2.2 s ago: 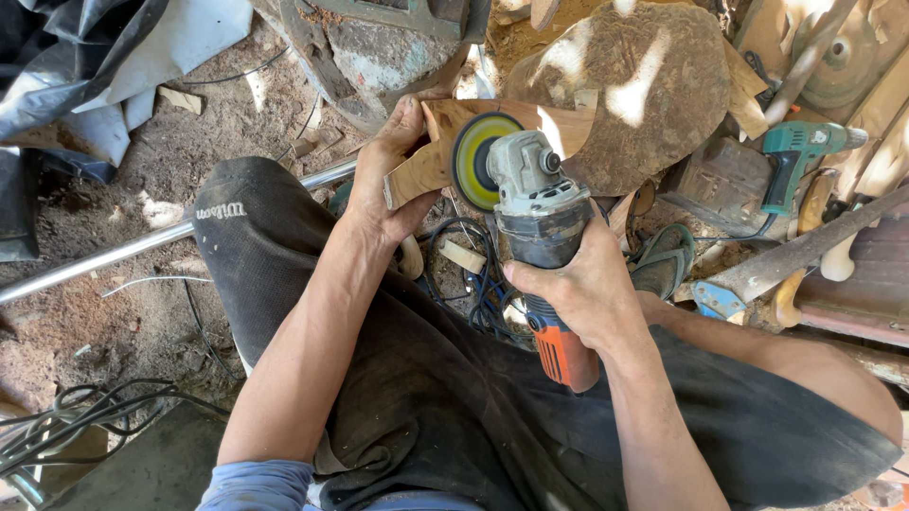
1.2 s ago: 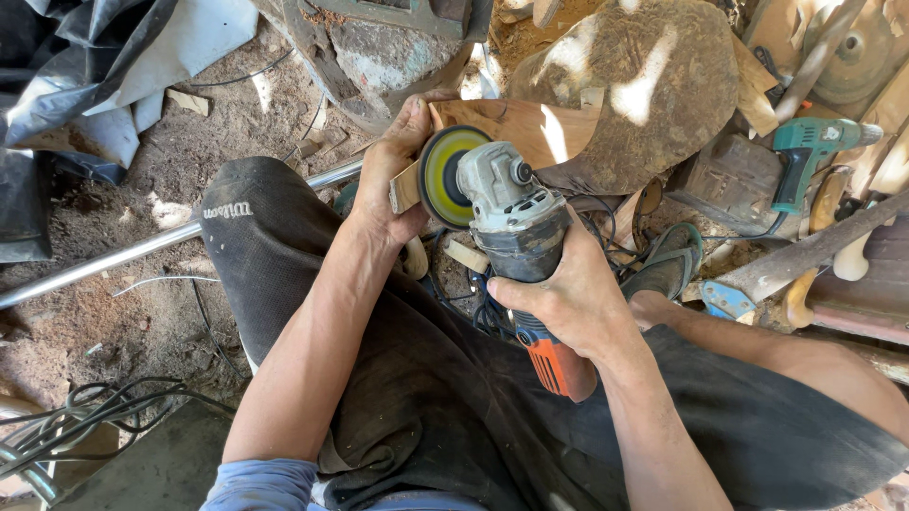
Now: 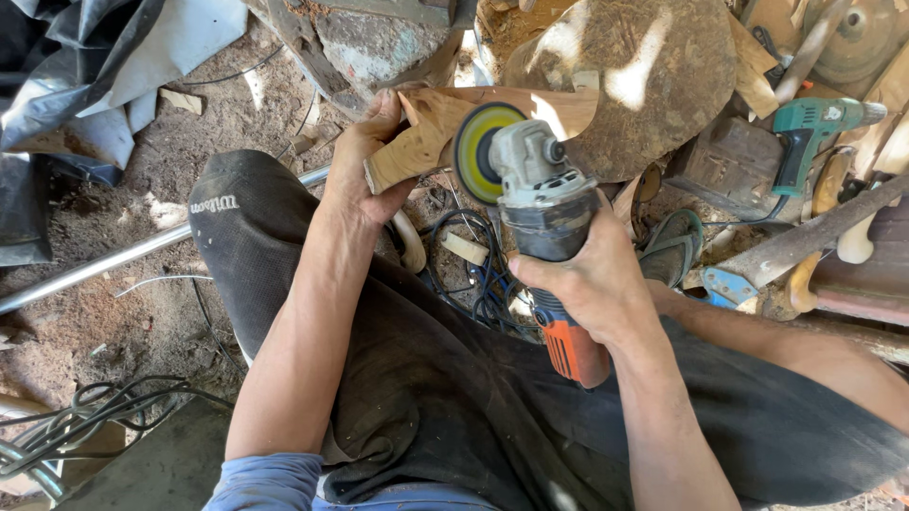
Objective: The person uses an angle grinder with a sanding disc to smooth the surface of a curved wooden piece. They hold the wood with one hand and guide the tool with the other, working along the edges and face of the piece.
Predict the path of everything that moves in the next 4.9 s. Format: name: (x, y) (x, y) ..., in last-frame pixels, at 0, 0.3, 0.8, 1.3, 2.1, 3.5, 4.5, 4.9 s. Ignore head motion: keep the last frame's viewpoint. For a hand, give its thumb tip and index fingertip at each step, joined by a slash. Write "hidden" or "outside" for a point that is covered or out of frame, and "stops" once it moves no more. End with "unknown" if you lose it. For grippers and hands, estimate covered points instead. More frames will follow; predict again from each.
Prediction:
orange and grey angle grinder: (548, 234) (536, 232) (526, 240) (512, 246) (506, 253) (580, 209) (541, 228) (539, 229)
left hand: (388, 96)/(412, 93) (394, 92)/(419, 91) (396, 94)/(416, 88) (398, 97)/(417, 89) (403, 94)/(421, 91) (378, 110)/(397, 107) (406, 99)/(434, 99) (401, 105)/(427, 100)
right hand: (514, 266)/(534, 210) (504, 265)/(532, 201) (498, 274)/(521, 212) (481, 286)/(499, 219) (478, 294)/(490, 218) (540, 242)/(559, 191) (512, 262)/(528, 204) (510, 262)/(527, 203)

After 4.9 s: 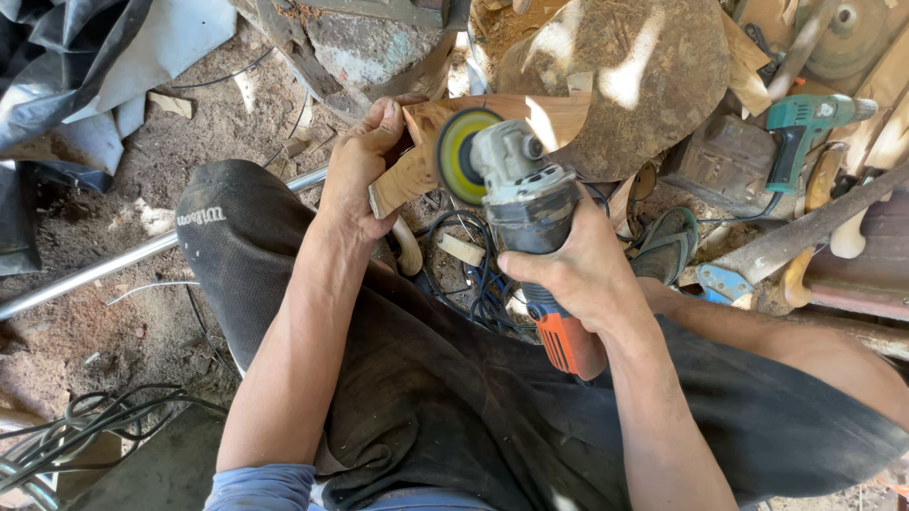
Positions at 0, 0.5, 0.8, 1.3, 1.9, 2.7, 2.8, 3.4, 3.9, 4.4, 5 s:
orange and grey angle grinder: (533, 227) (529, 224) (529, 221) (532, 217) (537, 214) (542, 213) (540, 215) (561, 204) (544, 214) (539, 214) (560, 206)
curved wooden piece: (477, 126) (477, 130) (477, 131) (478, 135) (482, 143) stops
left hand: (389, 103)/(416, 97) (394, 103)/(424, 101) (398, 108)/(433, 105) (402, 113)/(442, 112) (414, 122)/(446, 118) (420, 132)/(449, 127) (424, 133)/(452, 128) (415, 133)/(444, 124) stops
right hand: (504, 262)/(521, 201) (502, 257)/(514, 203) (500, 256)/(513, 205) (502, 253)/(514, 202) (507, 253)/(519, 201) (510, 251)/(519, 200) (511, 253)/(520, 199) (529, 239)/(538, 203) (510, 249)/(526, 201) (508, 252)/(522, 204) (522, 240)/(539, 194)

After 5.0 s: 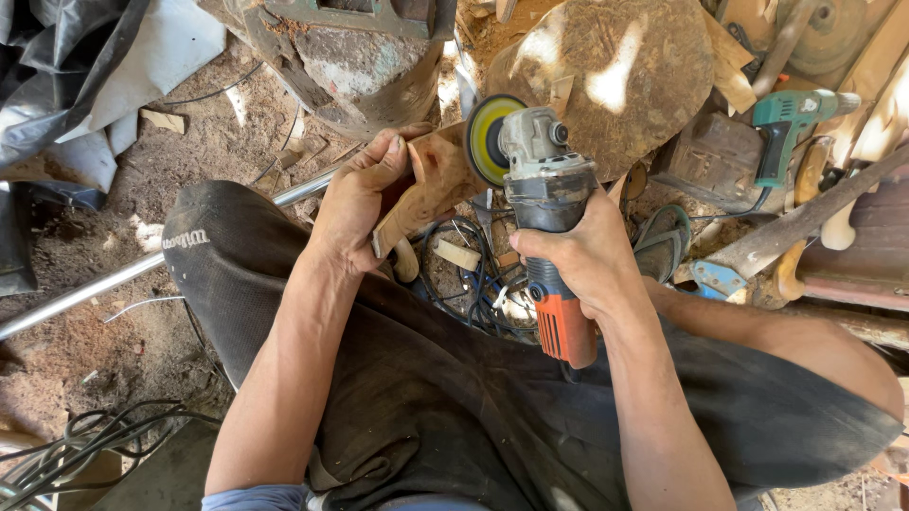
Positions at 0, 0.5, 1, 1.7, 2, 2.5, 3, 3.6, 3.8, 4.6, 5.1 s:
orange and grey angle grinder: (548, 207) (539, 211) (537, 207) (532, 215) (533, 216) (523, 220) (514, 227) (519, 226) (513, 228) stops
curved wooden piece: (469, 150) (469, 151) (470, 149) (466, 141) (466, 139) (469, 141) (460, 137) stops
left hand: (396, 138)/(428, 128) (395, 137)/(426, 127) (397, 141)/(428, 128) (384, 133)/(417, 122) (380, 130)/(414, 121) (390, 138)/(416, 119) (377, 128)/(406, 116) (369, 131)/(397, 123) (370, 126)/(398, 117) (372, 128)/(402, 116) (366, 128)/(394, 117)
right hand: (512, 242)/(527, 196) (503, 248)/(515, 197) (502, 246)/(515, 202) (499, 252)/(510, 210) (498, 254)/(511, 209) (497, 256)/(509, 209) (491, 264)/(502, 208) (490, 263)/(506, 202) (488, 264)/(504, 202) stops

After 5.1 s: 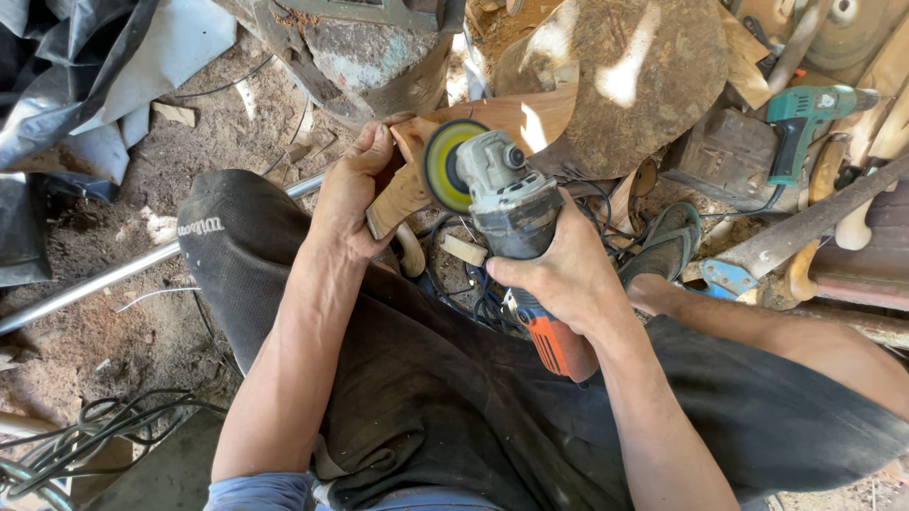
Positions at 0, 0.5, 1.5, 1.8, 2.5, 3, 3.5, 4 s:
orange and grey angle grinder: (518, 231) (532, 220) (519, 224) (517, 225) (520, 223) (509, 233) (513, 226) (568, 199)
left hand: (376, 127)/(404, 117) (374, 132)/(404, 128) (364, 135)/(390, 126) (363, 133)/(387, 122) (363, 135)/(392, 129) (365, 133)/(388, 123) (367, 139)/(389, 127) (356, 147)/(372, 127)
right hand: (493, 270)/(512, 205) (503, 256)/(525, 195) (494, 264)/(512, 197) (491, 267)/(507, 198) (492, 263)/(510, 201) (486, 276)/(507, 199) (487, 269)/(506, 202) (527, 240)/(540, 191)

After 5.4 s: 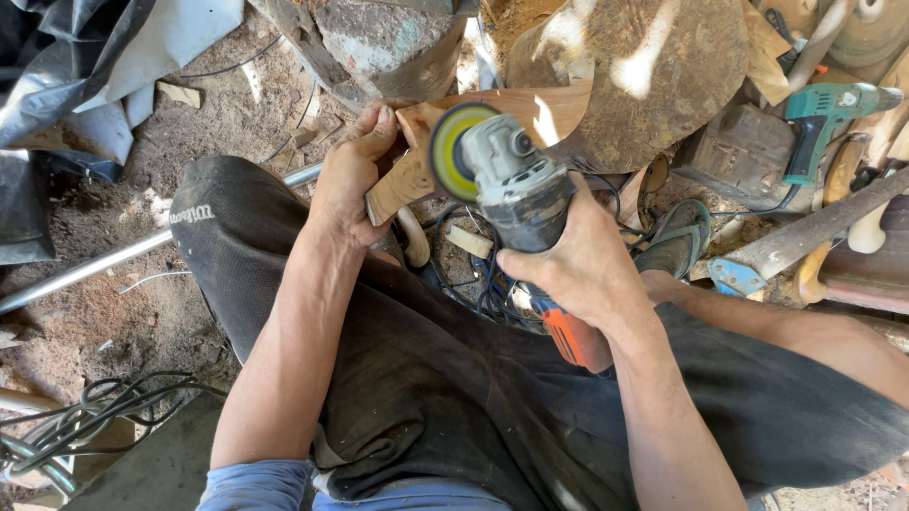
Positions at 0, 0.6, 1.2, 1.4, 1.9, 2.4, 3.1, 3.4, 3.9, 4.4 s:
orange and grey angle grinder: (528, 221) (548, 203) (547, 207) (544, 205) (585, 188) (566, 201) (545, 214) (548, 207) stops
left hand: (384, 112)/(409, 98) (385, 121)/(409, 110) (386, 119)/(410, 108) (383, 119)/(407, 108) (371, 128)/(393, 111) (379, 117)/(428, 121) (401, 124)/(428, 116) (404, 127)/(431, 119) (407, 130)/(433, 121) (407, 132)/(439, 118)
right hand: (501, 257)/(531, 181) (517, 244)/(541, 181) (516, 243)/(528, 195) (515, 246)/(526, 201) (547, 221)/(558, 188) (534, 237)/(544, 198) (515, 251)/(526, 205) (515, 245)/(529, 203) stops

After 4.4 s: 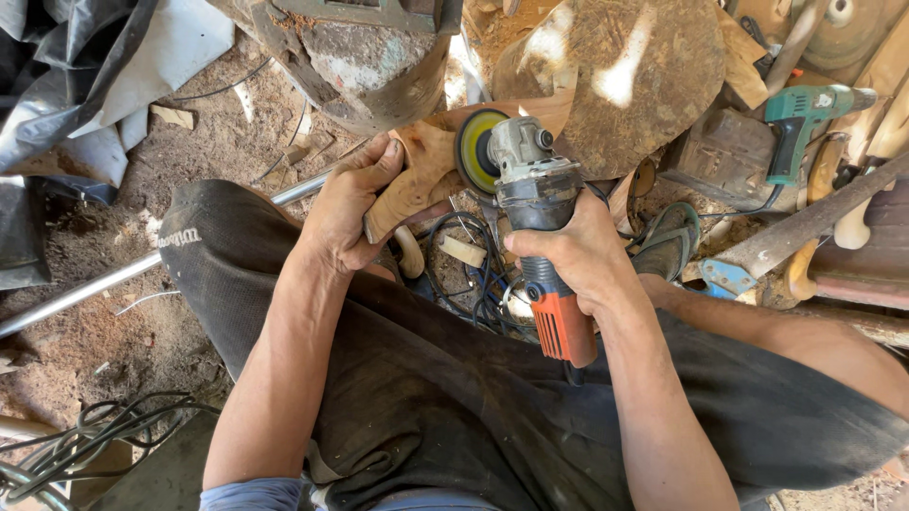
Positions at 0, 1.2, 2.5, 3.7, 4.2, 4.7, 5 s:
orange and grey angle grinder: (540, 210) (713, 177) (552, 214) (750, 165) (778, 186) (783, 193) (774, 192)
curved wooden piece: (466, 138) (534, 100) (511, 98) (547, 69) (604, 81) (574, 118) (568, 117)
left hand: (394, 142)/(426, 128) (453, 206)/(461, 169) (432, 135)/(459, 132) (477, 208)/(475, 191) (474, 220)/(475, 204) (458, 169)/(513, 141) (447, 156)/(506, 147)
right hand: (505, 244)/(518, 207) (659, 197)/(680, 165) (520, 249)/(541, 196) (699, 172)/(721, 152) (734, 191)/(745, 173) (740, 195)/(746, 178) (733, 196)/(740, 179)

